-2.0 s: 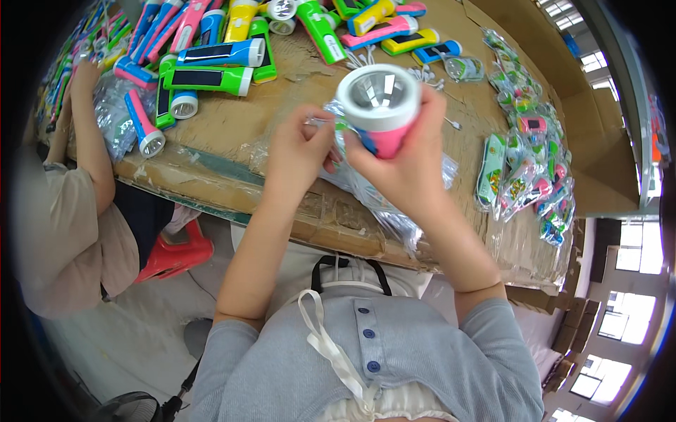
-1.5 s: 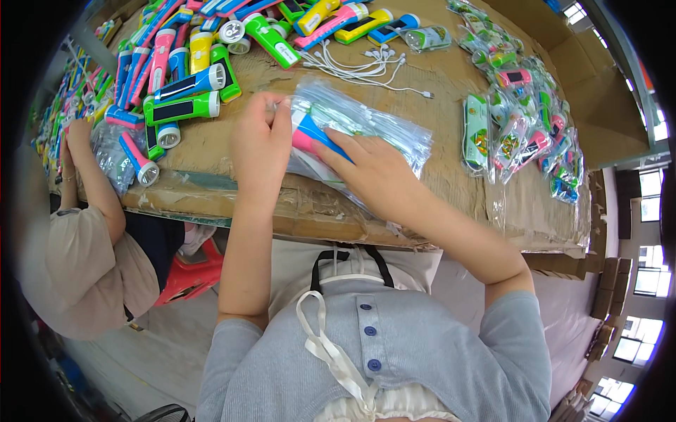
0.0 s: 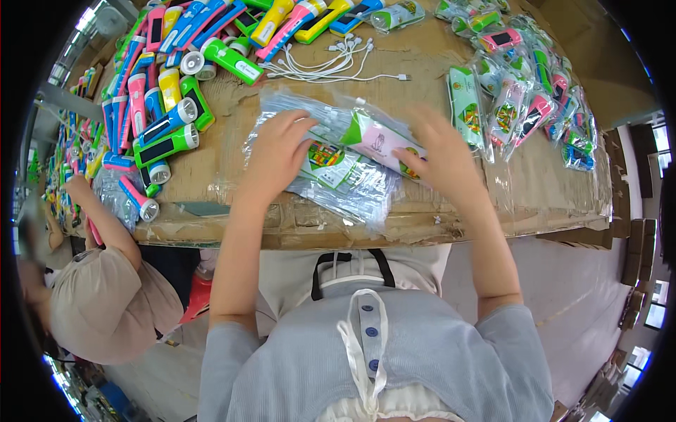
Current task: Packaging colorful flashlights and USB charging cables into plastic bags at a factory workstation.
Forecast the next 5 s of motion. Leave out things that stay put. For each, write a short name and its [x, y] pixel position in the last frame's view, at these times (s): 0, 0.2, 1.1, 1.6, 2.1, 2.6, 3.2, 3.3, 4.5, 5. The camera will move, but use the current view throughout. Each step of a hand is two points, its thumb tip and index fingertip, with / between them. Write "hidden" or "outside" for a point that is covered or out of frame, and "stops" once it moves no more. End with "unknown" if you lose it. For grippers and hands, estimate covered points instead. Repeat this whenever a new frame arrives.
pink and blue flashlight: [380, 141] [386, 142] [471, 88] stops
clear printed zip bag: [380, 139] [386, 141] [471, 88] stops
clear printed zip bag: [327, 166] [327, 166] [324, 159] [329, 172] [320, 184] [312, 183] [316, 175] [317, 175] [315, 157] [299, 157]
white USB cable: hidden hidden hidden hidden hidden [331, 73] [338, 23] [331, 24] [306, 178] hidden
green and pink flashlight: [231, 60] [231, 60] [231, 60] [231, 60] [231, 60] [231, 60] [231, 60] [231, 60] [230, 65] [295, 155]
left hand: [303, 142]/[305, 125] [314, 139]/[318, 124] [309, 163]/[306, 160] [301, 169]/[301, 163] [294, 181]/[295, 172] [292, 211]/[278, 204] [264, 157]/[261, 157] [265, 153]/[263, 154] [266, 141]/[264, 139] [251, 125]/[248, 129]
right hand: [427, 146]/[430, 118] [409, 150]/[418, 113] [355, 143]/[353, 121] [362, 169]/[362, 159] [314, 165]/[318, 159] [328, 78]/[331, 73] [323, 20]/[330, 19] [309, 25]/[314, 26] [228, 70]/[237, 40] [328, 179]/[300, 147]

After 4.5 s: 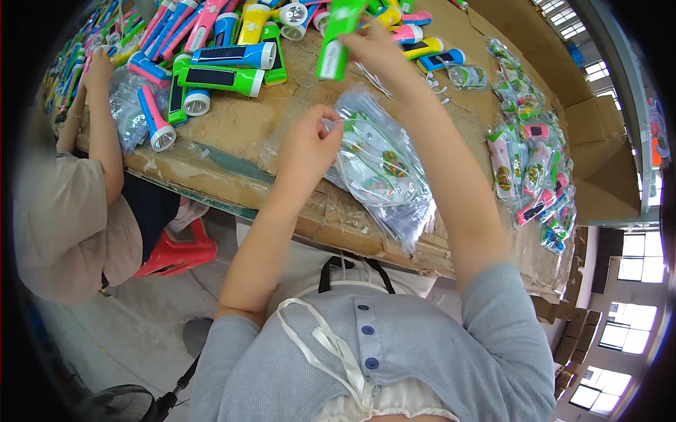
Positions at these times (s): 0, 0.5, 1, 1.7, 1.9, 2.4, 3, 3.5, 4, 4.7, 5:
clear printed zip bag: [375, 164] [371, 159] [384, 176] [416, 206] [488, 207] [507, 212] stops
green and pink flashlight: [339, 38] [369, 155] [384, 179] [416, 207] [488, 208] [507, 212] stops
clear printed zip bag: hidden hidden hidden hidden [392, 166] [380, 161] [382, 163] [384, 164] [386, 161] [360, 194] [366, 191]
left hand: [343, 127]/[339, 124] [358, 108]/[349, 109] [379, 173]/[385, 146] [400, 178]/[400, 176] [372, 142]/[376, 134] [368, 136]/[374, 129] [380, 139]/[382, 136] [383, 141]/[385, 138] [384, 146]/[387, 143] [331, 232]/[330, 225] [346, 181]/[338, 170]
right hand: [340, 41]/[356, 21] [386, 189]/[378, 150] [405, 202]/[412, 193] [468, 203]/[475, 205] [516, 229]/[520, 230] [398, 153]/[404, 147] [414, 179]/[420, 176] [393, 148]/[393, 147] [394, 147]/[403, 133] [387, 130]/[393, 117] [396, 107]/[401, 102]

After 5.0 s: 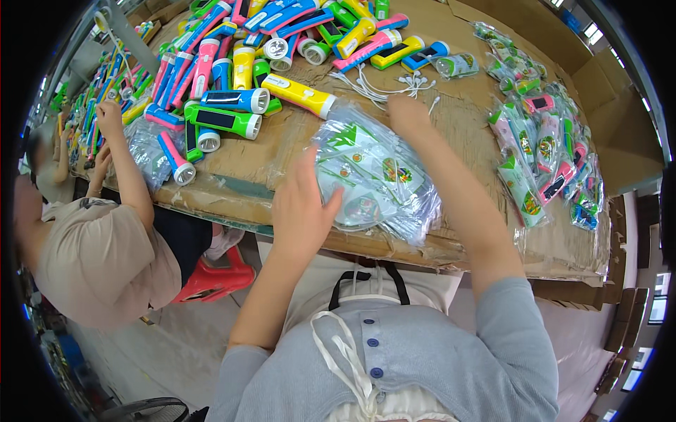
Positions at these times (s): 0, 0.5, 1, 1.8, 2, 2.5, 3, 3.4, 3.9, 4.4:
clear printed zip bag: [357, 195] [352, 181] [357, 181] [360, 216] [343, 199] [371, 194] [477, 165] [538, 166] stops
white USB cable: [389, 97] [339, 182] [343, 207] [348, 234] [336, 217] hidden hidden hidden hidden hidden
yellow and pink flashlight: [299, 95] [299, 95] [299, 95] [355, 162] [341, 186] [363, 194] [476, 165] [538, 166] stops
clear printed zip bag: hidden hidden hidden hidden hidden hidden [399, 174] [399, 174] [383, 174] [390, 171]
left hand: [339, 189]/[328, 181] [323, 141]/[321, 142] [314, 161]/[318, 158] [320, 155]/[320, 156] [316, 156]/[316, 154] [338, 163]/[334, 140] [380, 149]/[378, 142] [375, 155]/[379, 138] [376, 154]/[381, 144] [378, 152]/[379, 150]
right hand: [390, 113]/[394, 107] [357, 179]/[366, 175] [317, 118]/[326, 111] [329, 163]/[359, 91] [337, 212]/[348, 159] [405, 189]/[407, 170] [547, 159]/[557, 155] [507, 157]/[509, 150] [387, 161]/[394, 153] [429, 190]/[438, 186]

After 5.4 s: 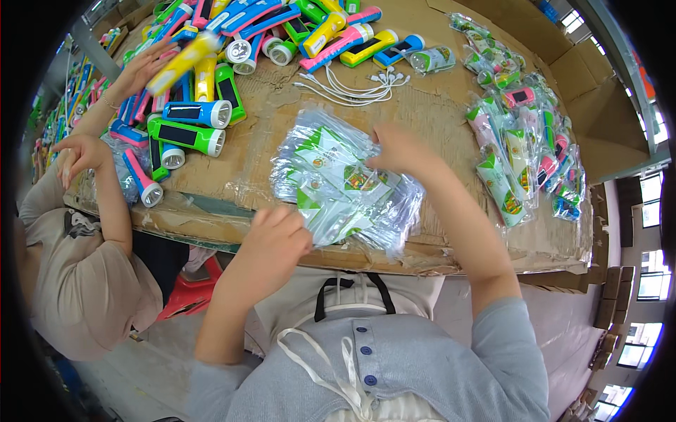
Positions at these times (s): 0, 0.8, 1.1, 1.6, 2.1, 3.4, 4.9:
clear printed zip bag: [338, 214] [341, 205] [326, 191] [330, 205] [344, 195] [316, 214] [403, 235]
white USB cable: hidden [413, 100] [318, 173] [334, 192] [350, 210] [336, 233] hidden
white USB cable: hidden [440, 63] [268, 170] [313, 196] [381, 87] hidden [309, 115]
pink and blue flashlight: [337, 47] [337, 47] [337, 47] [337, 47] [337, 47] [331, 89] [349, 234]
left hand: [308, 250]/[305, 246] [308, 173]/[309, 165] [296, 164]/[307, 150] [290, 161]/[301, 152] [293, 171]/[308, 162] [285, 178]/[290, 170] [400, 228]/[403, 219]
right hand: [370, 161]/[377, 141] [414, 91]/[399, 101] [347, 191]/[348, 183] [318, 187]/[303, 172] [344, 100]/[331, 99] [337, 58]/[334, 59] [412, 222]/[424, 211]

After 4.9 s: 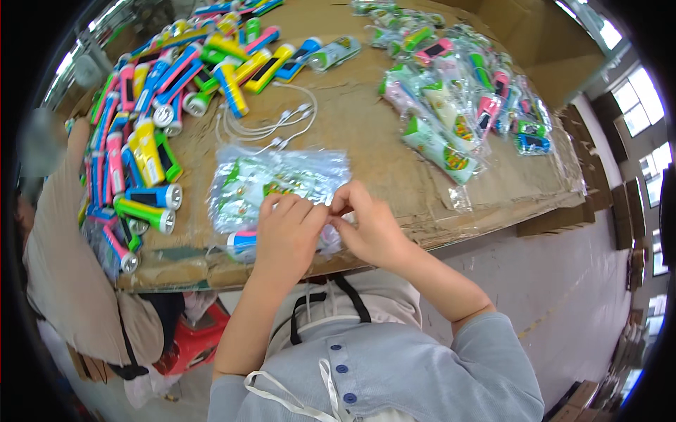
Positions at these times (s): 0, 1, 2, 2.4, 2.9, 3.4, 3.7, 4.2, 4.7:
white USB cable: [222, 132] [222, 132] [222, 132] [222, 132] [222, 132] [222, 132] [218, 161] [221, 134] [249, 209]
clear printed zip bag: [269, 188] [282, 207] [284, 205] [284, 205] [286, 204] [271, 243] [269, 241] [281, 230] [243, 200]
left hand: [324, 224]/[321, 214] [270, 192]/[262, 177] [271, 183]/[268, 178] [269, 185]/[266, 181] [272, 183]/[269, 181] [270, 276]/[266, 276] [263, 241]/[244, 233] [244, 220]/[235, 217] [215, 180]/[210, 181]
right hand: [334, 215]/[339, 200] [290, 181]/[287, 173] [281, 174]/[285, 172] [281, 175]/[286, 169] [283, 177]/[286, 164] [278, 172]/[278, 160] [232, 160]/[236, 154] [212, 129]/[222, 139] [290, 204]/[302, 196]

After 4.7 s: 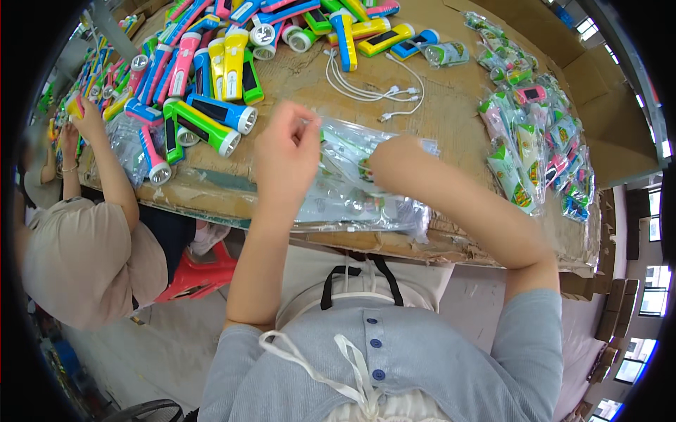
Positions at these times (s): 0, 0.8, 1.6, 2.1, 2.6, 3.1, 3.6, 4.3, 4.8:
white USB cable: [354, 169] [341, 184] hidden hidden hidden hidden hidden hidden hidden
clear printed zip bag: [354, 158] [348, 166] [382, 154] [404, 169] [547, 176] [555, 182] [555, 198] stops
blue and yellow flashlight: [344, 40] [335, 31] [380, 156] [393, 160] [544, 175] [555, 181] [555, 198] stops
clear printed zip bag: [349, 209] [349, 209] [349, 209] [349, 209] [351, 198] [357, 206] [365, 210] [356, 212] [366, 219]
left hand: [319, 123]/[312, 123] [302, 133]/[297, 132] [355, 144]/[346, 130] [413, 177]/[415, 171] [329, 182]/[331, 164] [335, 222]/[346, 202] [345, 190]/[353, 180] [342, 196]/[354, 188] [364, 210]/[373, 201]
right hand: [371, 178]/[384, 174] [348, 33]/[349, 42] [420, 178]/[420, 170] [432, 179]/[439, 168] [560, 196]/[567, 195] [511, 154]/[540, 147] [522, 125]/[541, 113] [426, 197]/[427, 190] [393, 215]/[394, 210]

